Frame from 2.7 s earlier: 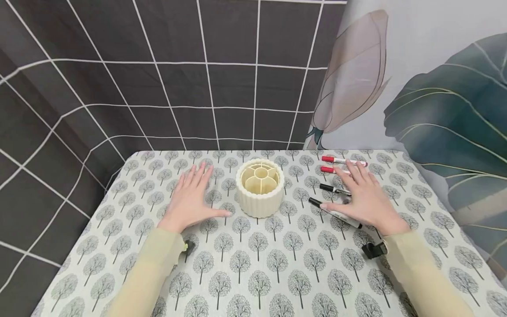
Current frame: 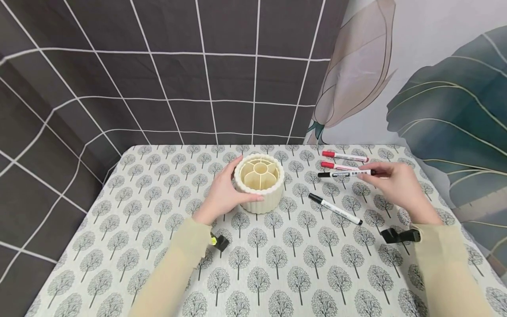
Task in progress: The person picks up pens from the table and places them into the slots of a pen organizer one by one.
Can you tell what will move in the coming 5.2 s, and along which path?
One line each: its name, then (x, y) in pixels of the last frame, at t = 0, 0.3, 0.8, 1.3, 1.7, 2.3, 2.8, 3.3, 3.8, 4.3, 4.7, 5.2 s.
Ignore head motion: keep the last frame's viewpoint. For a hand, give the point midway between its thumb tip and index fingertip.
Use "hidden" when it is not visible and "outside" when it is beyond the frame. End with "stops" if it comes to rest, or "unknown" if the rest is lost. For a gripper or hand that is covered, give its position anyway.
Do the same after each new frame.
black-capped white marker: (347, 173) (341, 154) (326, 140) (303, 150) (282, 163) (277, 166) (267, 157) stops
right hand: (365, 173) (364, 153) (349, 131) (317, 138) (289, 152) (284, 159) (311, 165) (336, 182) (347, 199) (350, 215) (351, 218) (353, 214)

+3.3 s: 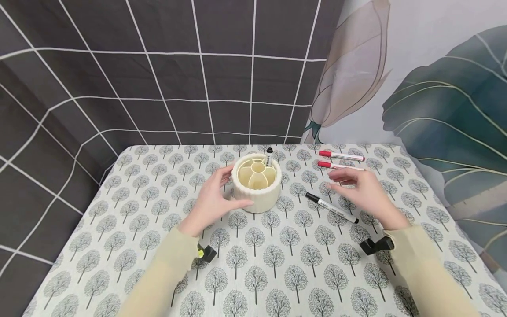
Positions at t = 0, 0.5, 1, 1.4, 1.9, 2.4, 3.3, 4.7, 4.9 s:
black-capped white marker: (332, 208) (332, 208) (330, 209) (330, 209) (331, 206) (331, 202) (325, 184) (287, 156) (280, 159)
left hand: (246, 184) (244, 187) (252, 174) stops
right hand: (332, 181) (343, 198) (346, 214) (347, 217) (349, 213) (351, 205) (348, 181) (308, 141) (297, 145)

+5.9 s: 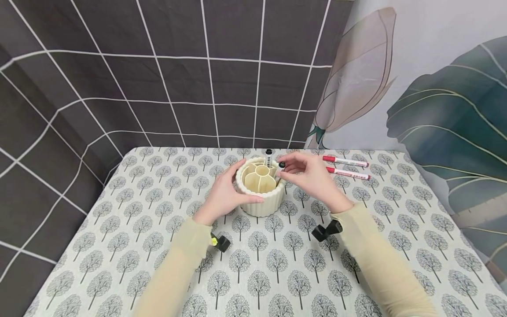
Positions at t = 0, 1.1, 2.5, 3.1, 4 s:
black-capped white marker: (278, 172) (265, 156) stops
right hand: (281, 168) (332, 160) (364, 174) stops

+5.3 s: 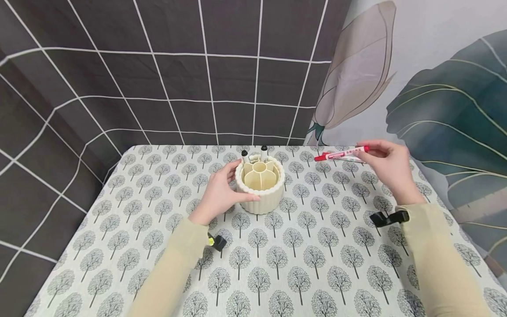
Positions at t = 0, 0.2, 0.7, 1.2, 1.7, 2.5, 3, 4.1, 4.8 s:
red-capped white marker: (341, 153) (336, 149) (325, 140) (306, 142) (293, 155) (280, 167) (279, 167) (260, 154) (260, 154)
left hand: (253, 178) (253, 178) (253, 178) (253, 178) (253, 177) (253, 178) (253, 178) (252, 177) (247, 189)
right hand: (361, 147) (356, 143) (343, 132) (324, 135) (306, 145) (281, 161) (280, 163) (360, 143) (361, 158)

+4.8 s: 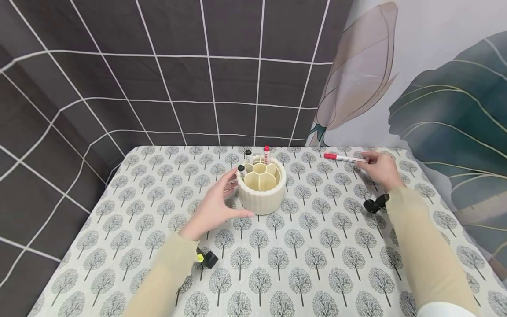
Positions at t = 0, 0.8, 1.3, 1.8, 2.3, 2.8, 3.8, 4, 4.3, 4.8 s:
red-capped white marker: (346, 158) (345, 160) (352, 160) (348, 153) (349, 148) (347, 143) (340, 132) (337, 129) (334, 126) (331, 131)
left hand: (249, 190) (256, 178) stops
right hand: (363, 159) (363, 166) (369, 163) (366, 153) (367, 146) (367, 140) (357, 129) (355, 127) (351, 126) (338, 129)

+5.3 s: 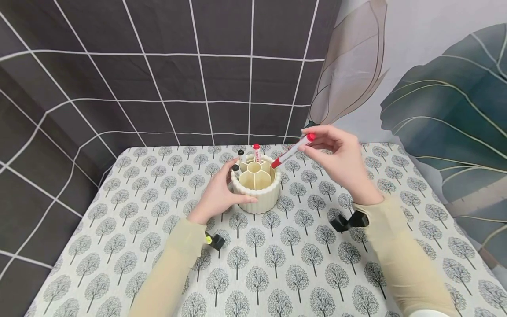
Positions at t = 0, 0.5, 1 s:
red-capped white marker: (293, 151) (284, 157) (278, 164)
right hand: (306, 140) (292, 148) (282, 158)

